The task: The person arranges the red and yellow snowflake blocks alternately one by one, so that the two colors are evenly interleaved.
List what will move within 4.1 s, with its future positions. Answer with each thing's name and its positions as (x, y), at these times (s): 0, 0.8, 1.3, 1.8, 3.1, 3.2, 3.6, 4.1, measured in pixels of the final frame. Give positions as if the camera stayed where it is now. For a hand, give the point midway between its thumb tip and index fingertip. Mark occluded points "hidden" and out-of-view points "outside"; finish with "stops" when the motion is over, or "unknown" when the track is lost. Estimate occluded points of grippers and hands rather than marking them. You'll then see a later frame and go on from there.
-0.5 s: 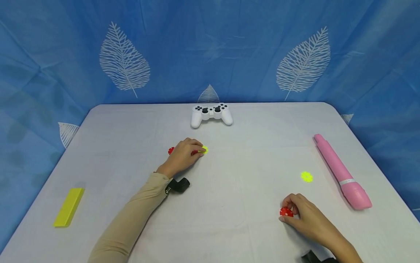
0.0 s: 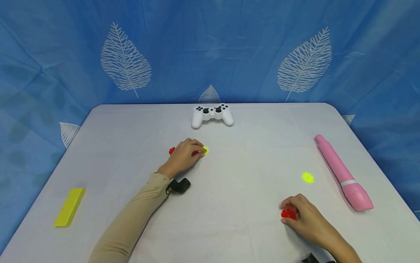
red snowflake block: (289, 214) (271, 196) (240, 155) (219, 144) (213, 148) stops
right hand: (283, 216) (271, 196) (243, 154) (221, 143) (214, 148) stops

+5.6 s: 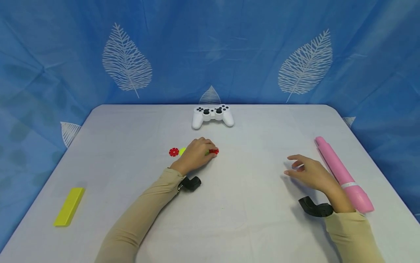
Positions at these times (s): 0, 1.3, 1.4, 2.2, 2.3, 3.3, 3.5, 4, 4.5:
yellow snowflake block: hidden (308, 178) (308, 178) (305, 178) (303, 178) (259, 181) (251, 173) (234, 152) (224, 148)
right hand: (288, 166) (309, 180) (310, 180) (299, 177) (297, 178) (257, 182) (249, 174) (232, 152) (223, 146)

